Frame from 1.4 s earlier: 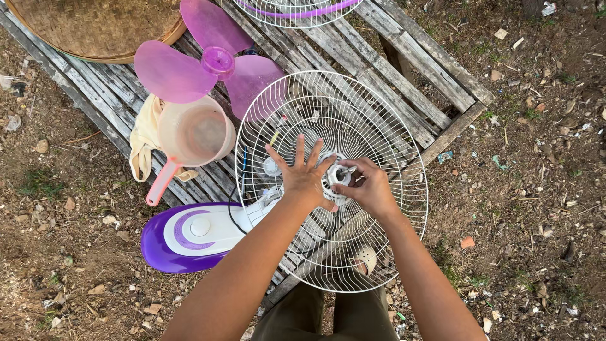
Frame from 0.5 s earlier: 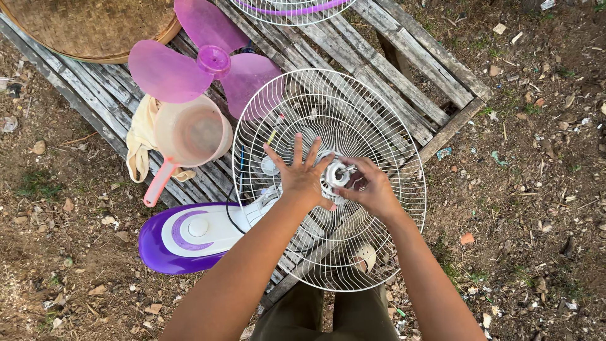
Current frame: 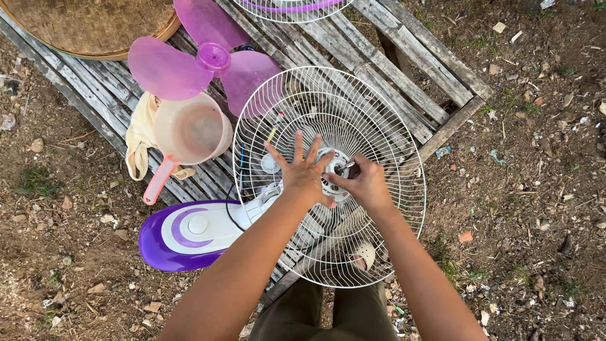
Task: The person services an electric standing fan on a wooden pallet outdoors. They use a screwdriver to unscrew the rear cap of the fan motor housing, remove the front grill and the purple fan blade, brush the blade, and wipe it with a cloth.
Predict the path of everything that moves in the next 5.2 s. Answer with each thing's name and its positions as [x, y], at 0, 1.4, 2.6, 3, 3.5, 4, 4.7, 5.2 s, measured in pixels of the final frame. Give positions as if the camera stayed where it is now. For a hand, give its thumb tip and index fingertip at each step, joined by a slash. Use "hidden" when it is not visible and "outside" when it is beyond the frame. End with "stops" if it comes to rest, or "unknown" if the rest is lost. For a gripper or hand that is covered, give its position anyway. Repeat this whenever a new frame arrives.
right hand: [329, 178]/[346, 170] [336, 183]/[351, 162] [335, 195]/[336, 158] [328, 182]/[340, 164] [332, 183]/[333, 161] [327, 176]/[343, 170] [330, 186]/[340, 166] [331, 189]/[346, 163]

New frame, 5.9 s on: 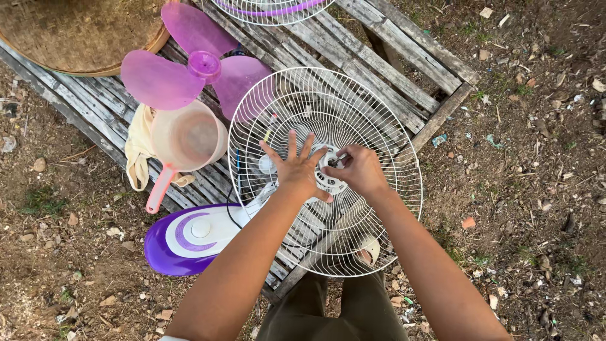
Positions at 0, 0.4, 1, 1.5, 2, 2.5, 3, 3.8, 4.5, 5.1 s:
right hand: [326, 173]/[340, 159] [331, 183]/[329, 151] [321, 173]/[344, 168] [328, 181]/[326, 153] [320, 171]/[343, 169] [328, 182]/[330, 158] [320, 171]/[339, 163] [322, 177]/[344, 168] [327, 183]/[330, 158] [327, 184]/[335, 153]

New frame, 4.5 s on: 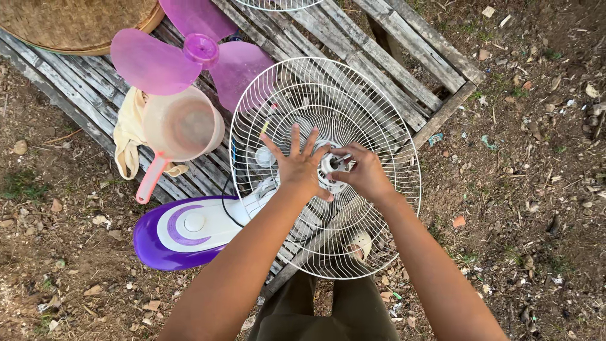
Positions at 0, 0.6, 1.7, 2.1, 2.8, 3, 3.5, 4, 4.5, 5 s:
right hand: [328, 179]/[332, 154] [329, 180]/[337, 149] [325, 176]/[337, 157] [324, 163]/[345, 167] [324, 174]/[341, 158] [324, 167]/[343, 165] [329, 180]/[331, 157] [322, 172]/[342, 162] [328, 179]/[330, 155] [320, 168]/[342, 164]

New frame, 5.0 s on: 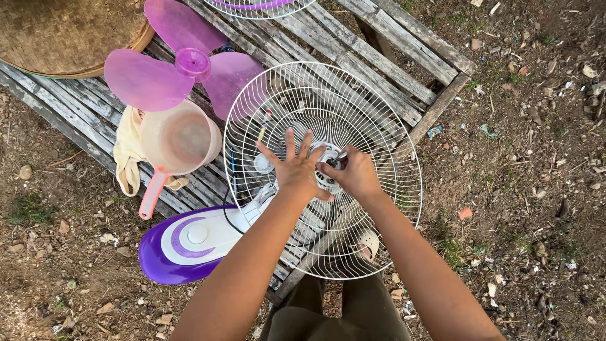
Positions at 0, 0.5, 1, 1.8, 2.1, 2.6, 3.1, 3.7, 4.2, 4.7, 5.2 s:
white plastic grille lock nut: [331, 165] [331, 166] [333, 165] [332, 168] [335, 171] [334, 171] [332, 166] [332, 165] [309, 155] stops
white and purple fan with wire rear grille: [322, 170] [324, 171] [323, 176] [323, 176] [322, 177] [324, 176] [319, 175] [323, 174] [320, 168] [310, 172] [294, 172]
left hand: [331, 207]/[322, 148] [333, 207]/[322, 148] [333, 207]/[324, 149] [332, 207]/[323, 149] [334, 212]/[326, 152] [335, 209]/[326, 150] [335, 206]/[323, 146] [335, 205]/[322, 147] [337, 195]/[314, 142] [296, 177]/[288, 141] [209, 238]/[195, 230]
right hand: [320, 169]/[341, 164] [324, 179]/[334, 159] [322, 174]/[345, 163] [319, 163]/[343, 170] [324, 185]/[346, 165] [324, 180]/[344, 171] [320, 173]/[341, 177] [321, 173]/[338, 163] [345, 172]/[361, 178] [406, 192]/[416, 186] [402, 256]/[417, 232]

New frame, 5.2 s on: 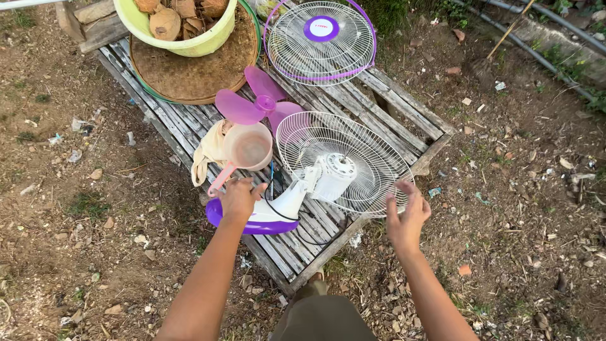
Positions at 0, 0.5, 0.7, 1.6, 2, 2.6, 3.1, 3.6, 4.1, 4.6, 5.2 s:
purple three-blade fan propeller: [265, 104] [265, 104] [265, 104] [251, 95] [229, 6] [592, 175] outside [567, 252] [491, 250] [465, 246] [467, 239]
small brush with blue handle: [272, 175] [272, 175] [272, 175] [266, 167] [314, 176] [591, 279] outside [512, 310] [557, 312] outside [553, 272]
left hand: [264, 192]/[254, 189] [270, 235]/[270, 210] [215, 205]/[211, 187] [221, 95]/[229, 102] [193, 36]/[207, 47] [548, 212]/[538, 214] [600, 287]/[583, 291] [530, 259]/[525, 267] [470, 264]/[431, 227] [487, 268]/[474, 261] [490, 259]/[477, 252]
right hand: [390, 199]/[399, 185] [263, 238]/[263, 209] [255, 194]/[260, 187] [250, 165]/[254, 165] [303, 163]/[300, 161] [604, 290]/[602, 281] outside outside/[533, 323] outside/[586, 335] outside [578, 300]/[567, 283]

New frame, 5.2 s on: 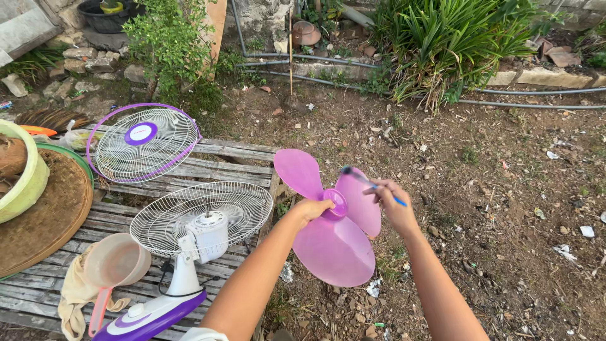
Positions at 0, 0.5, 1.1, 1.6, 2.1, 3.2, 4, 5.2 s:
purple three-blade fan propeller: [332, 204] [322, 196] [320, 179] [329, 182] [322, 179] [312, 198] [314, 220] [331, 253]
small brush with blue handle: [373, 186] [388, 219] [360, 220] [369, 213] [366, 222] [373, 226] [359, 226] [323, 207]
left hand: [337, 202]/[334, 205] [325, 200]/[320, 198] [324, 185]/[312, 185] [333, 186]/[320, 186] [327, 183]/[319, 181] [315, 202]/[307, 197] [314, 224]/[312, 225] [329, 249]/[326, 244]
right hand: [381, 189]/[374, 185] [388, 222]/[380, 217] [365, 227]/[359, 220] [371, 222]/[365, 213] [366, 234]/[358, 223] [376, 233]/[370, 226] [361, 230]/[354, 223] [332, 210]/[322, 209]

